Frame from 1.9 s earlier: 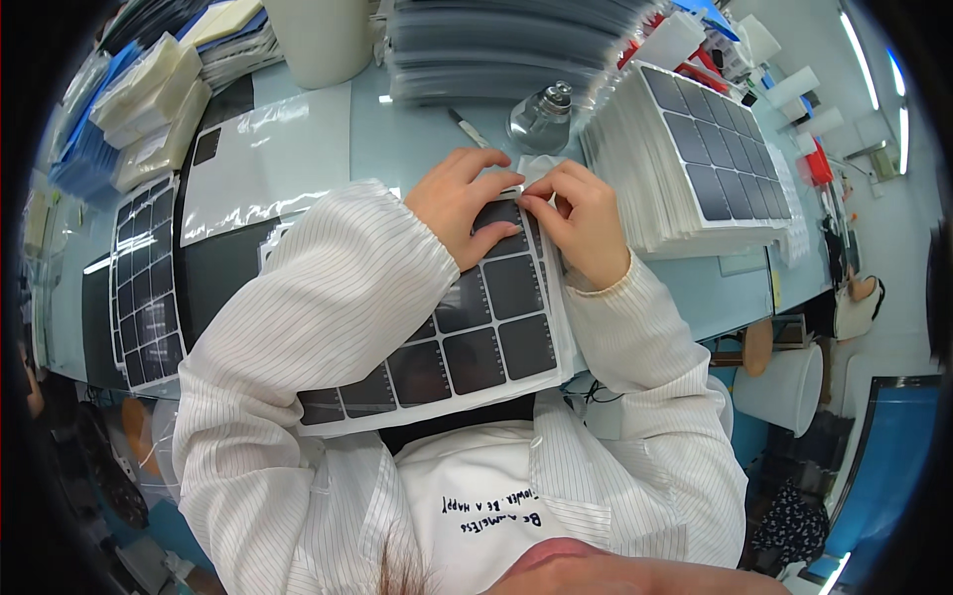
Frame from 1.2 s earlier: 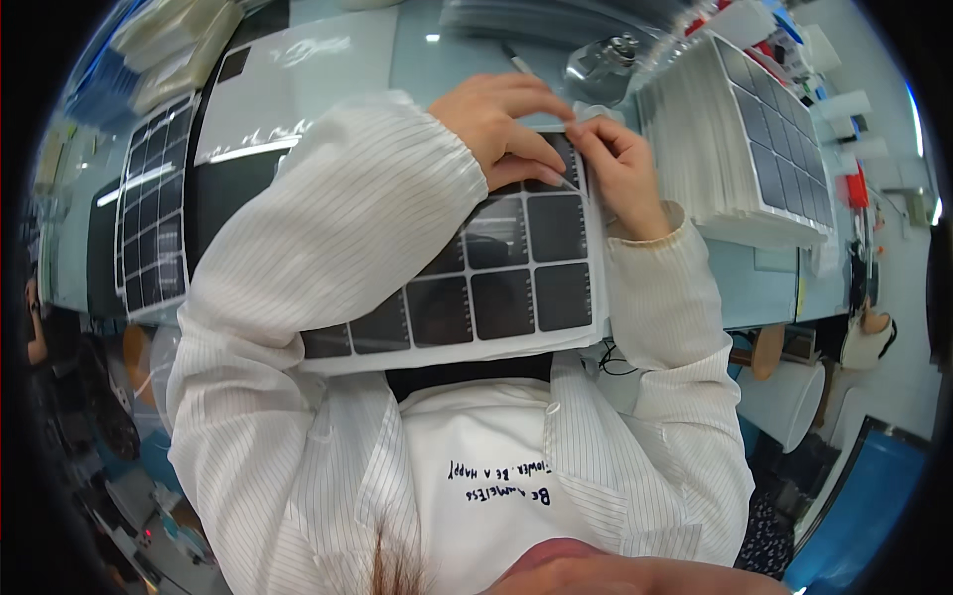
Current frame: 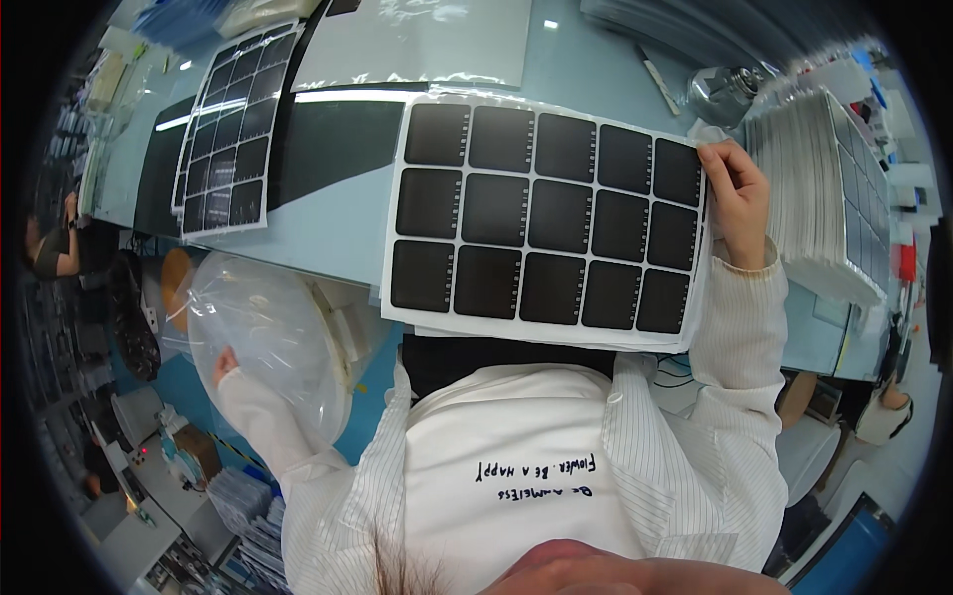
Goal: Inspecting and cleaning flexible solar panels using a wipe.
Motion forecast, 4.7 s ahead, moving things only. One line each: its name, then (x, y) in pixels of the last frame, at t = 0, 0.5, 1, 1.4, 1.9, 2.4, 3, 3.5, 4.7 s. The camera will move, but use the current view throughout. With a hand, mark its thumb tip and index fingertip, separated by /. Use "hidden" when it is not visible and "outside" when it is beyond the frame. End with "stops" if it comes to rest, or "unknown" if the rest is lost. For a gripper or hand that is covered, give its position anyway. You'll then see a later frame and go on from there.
white sheet of black solar panels: (557, 217) (556, 223) (549, 221) (585, 212) (599, 211) (596, 210) (604, 205) (606, 199) (590, 191)
left hand: (225, 339)/(225, 344) (375, 204)/(364, 215) (366, 209)/(340, 225) (371, 201)/(355, 226) (376, 193)/(359, 219) (366, 184)/(355, 214) (369, 173)/(365, 204) (382, 165)/(375, 197) (347, 154)/(354, 174)
right hand: (711, 154)/(704, 159) (713, 229)/(708, 225) (695, 263)/(697, 272) (730, 258)/(736, 278) (746, 257)/(752, 275) (750, 248)/(750, 269) (758, 237)/(760, 261) (768, 228)/(767, 251) (748, 219)/(749, 244)

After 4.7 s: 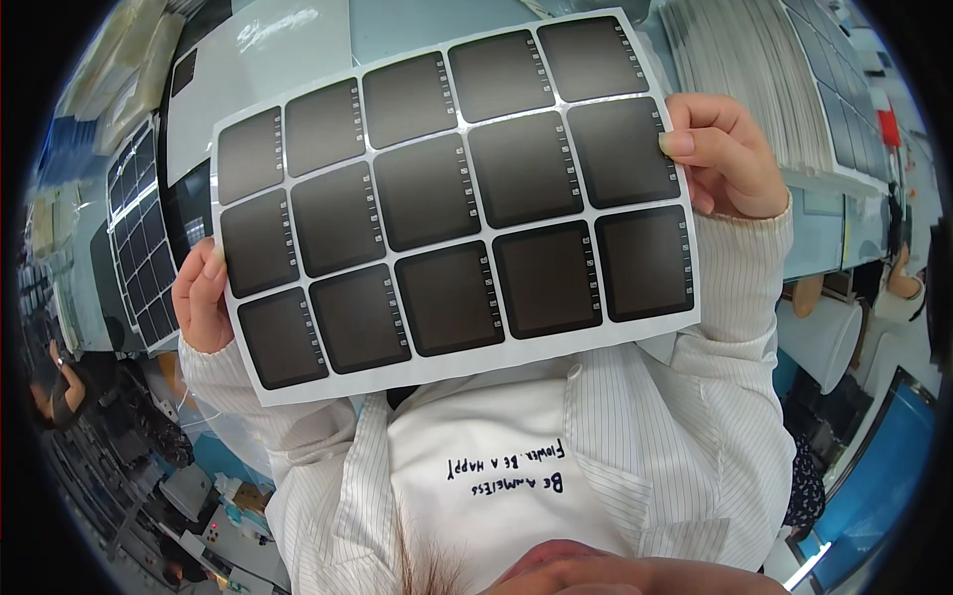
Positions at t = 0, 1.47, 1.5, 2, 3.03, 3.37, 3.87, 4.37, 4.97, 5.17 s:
white sheet of black solar panels: (426, 192) (437, 185) (443, 183) (437, 191) (421, 200) (423, 193) (437, 187) stops
white cloth wipe: (654, 46) (654, 46) (654, 46) (654, 46) (645, 118) (645, 104) (655, 78) (654, 82) (664, 45) (685, 14)
left hand: (211, 257)/(227, 269) (240, 254)/(257, 271) (240, 251)/(258, 266) (234, 255)/(256, 259) (232, 259)/(251, 272) (237, 249)/(253, 269) (251, 243)/(260, 266) stops
right hand: (671, 135)/(683, 166) (644, 164)/(658, 162) (645, 179)/(658, 170) (577, 299)/(552, 289) (702, 164)/(705, 147) (680, 93)/(675, 78) (707, 56)/(705, 40) (723, 36)/(698, 56) (725, 9)/outside outside

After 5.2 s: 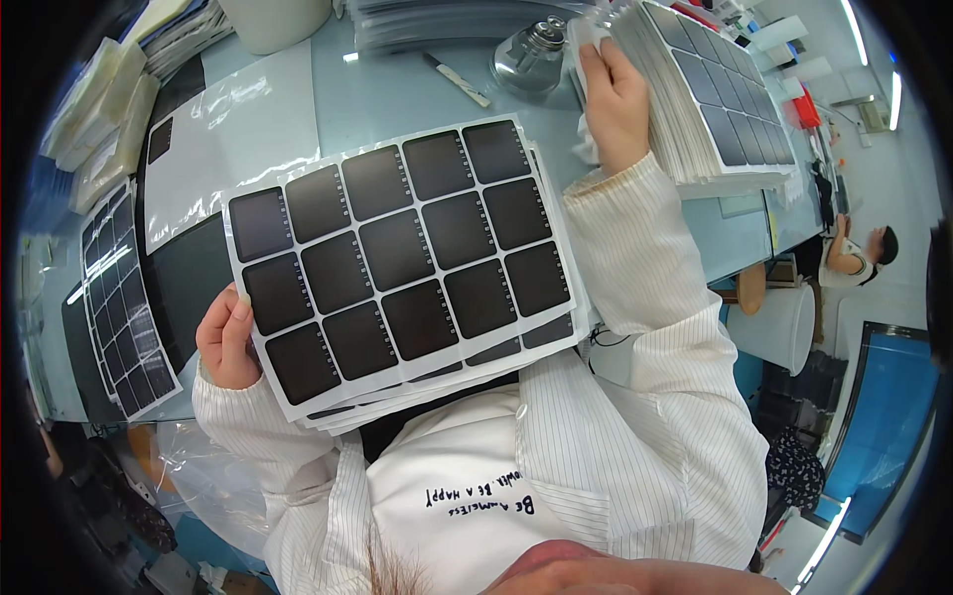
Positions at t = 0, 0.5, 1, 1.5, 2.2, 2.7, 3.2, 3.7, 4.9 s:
white sheet of black solar panels: (395, 250) (398, 240) (393, 246) (393, 243) (381, 249) (440, 245) (420, 262) (409, 230) (433, 234)
white cloth wipe: (582, 74) (545, 175) (489, 318) (491, 315) (563, 144) (579, 120) (579, 120) hidden hidden
left hand: (241, 305)/(248, 326) (238, 298)/(246, 318) (230, 299)/(244, 316) (227, 297)/(243, 313) (232, 301)/(243, 322) (272, 296)/(260, 319) (231, 313)/(238, 340) (208, 337)/(214, 348) (195, 313)/(199, 338)
right hand: (587, 51)/(576, 58) (578, 45)/(575, 37) (533, 333)/(509, 321) (537, 328)/(506, 319) (578, 147)/(588, 130) (589, 207)/(592, 224) (597, 200)/(603, 224) (635, 199)/(639, 215) (673, 178)/(667, 204)

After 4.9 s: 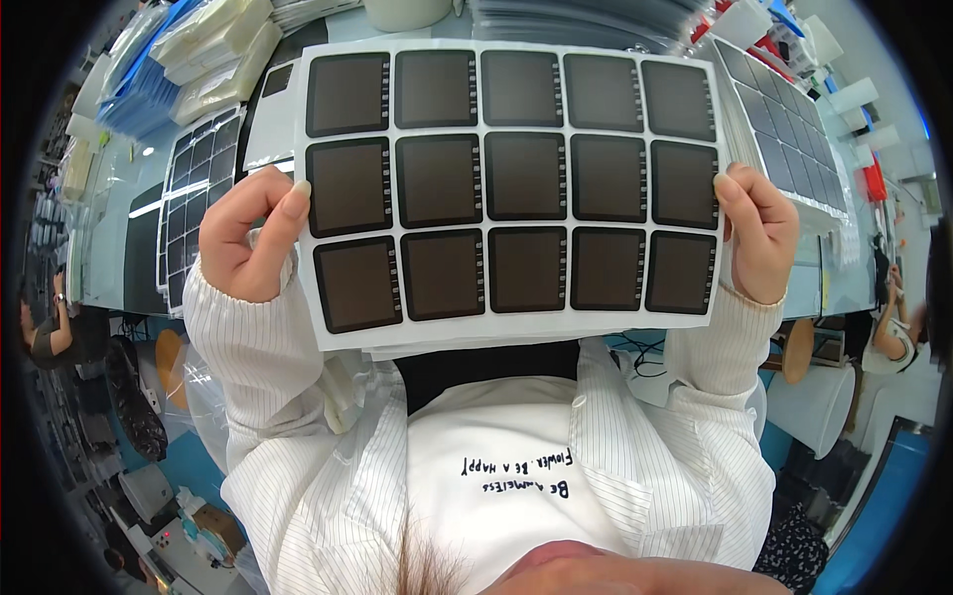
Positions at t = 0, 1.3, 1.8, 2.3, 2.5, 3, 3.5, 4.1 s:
white sheet of black solar panels: (524, 177) (492, 248) stops
small craft knife: hidden (556, 71) (491, 171) (387, 365) (385, 365) (384, 368) (378, 367) (402, 366)
left hand: (297, 198)/(289, 224) (346, 364)/(344, 364) (370, 379)/(375, 375) stops
right hand: (723, 183)/(717, 208) (569, 75)/(578, 74) (552, 185)/(540, 164) (437, 379)/(424, 356) (431, 381)/(418, 355) (427, 383)/(415, 356) (429, 381)/(411, 358) (467, 382)/(442, 357)

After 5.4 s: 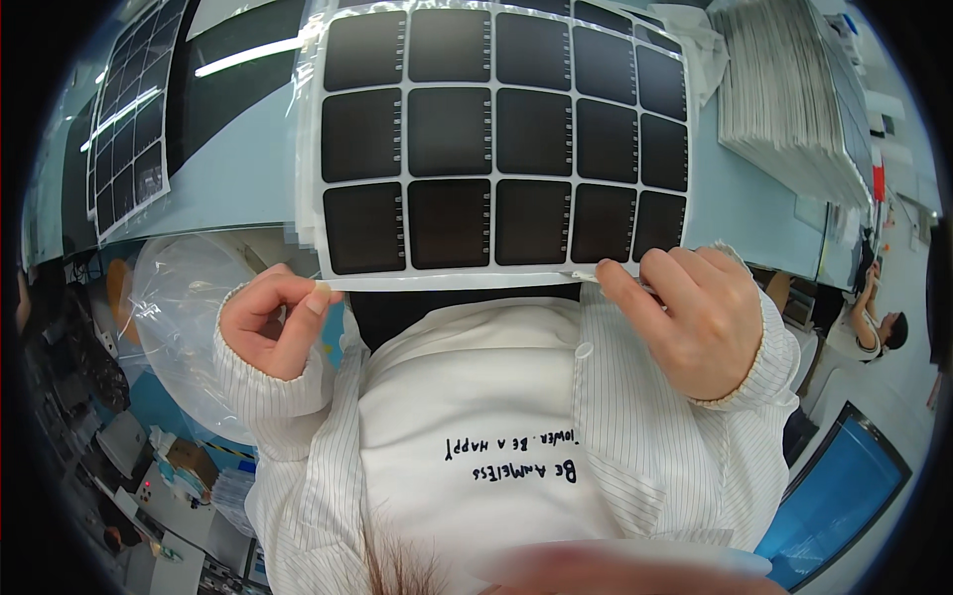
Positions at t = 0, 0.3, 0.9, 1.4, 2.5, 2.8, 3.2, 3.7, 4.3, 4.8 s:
white sheet of black solar panels: (514, 134) (516, 132) (517, 121) (517, 121) (517, 121) (482, 110) (522, 156) (480, 205) (493, 183) (569, 11)
small craft knife: (587, 275) (614, 275) (708, 269) hidden hidden hidden outside outside outside hidden
thin white edge strip: (447, 283) (457, 282) (433, 287) (520, 297) hidden hidden hidden hidden hidden hidden
left hand: (321, 293)/(326, 296) (314, 294)/(320, 297) (296, 298)/(301, 301) (438, 390)/(462, 386) (259, 222)/(248, 216) (282, 241)/(280, 271) (309, 310)/(316, 329) (318, 384)/(324, 399) (292, 234)/(288, 263) (231, 102)/(215, 131)
right hand: (643, 297)/(621, 269) (668, 292)/(654, 269) (743, 290)/(742, 271) (747, 28)/outside (770, 340)/(776, 342) (773, 294)/(769, 277) (660, 320)/(644, 279) (687, 328)/(644, 284) (690, 185)/(693, 219) (847, 163)/(829, 171)

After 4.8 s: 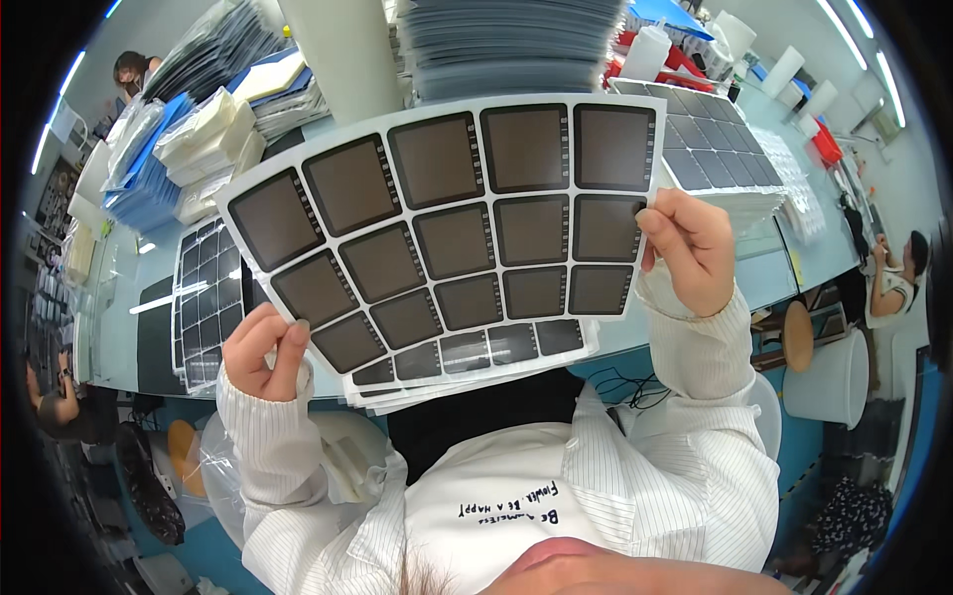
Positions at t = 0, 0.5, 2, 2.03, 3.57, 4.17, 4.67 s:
white sheet of black solar panels: (454, 239) (510, 166) (677, 143) (676, 143) (692, 135) stops
clear protective film: (465, 353) (465, 353) (465, 353) (465, 353) (480, 323) (389, 350) (238, 499)
left hand: (305, 326)/(298, 338) (301, 263)/(293, 274) (579, 202)/(550, 187) (568, 214)/(547, 187) (541, 208)/(545, 199) (311, 377)/(317, 376) (172, 513)/(180, 521)
right hand: (647, 216)/(645, 232) (740, 177)/(726, 182) (761, 119)/(755, 126) (761, 120)/(756, 127) (551, 205)/(547, 213) (549, 208)/(550, 220) (559, 203)/(561, 218)

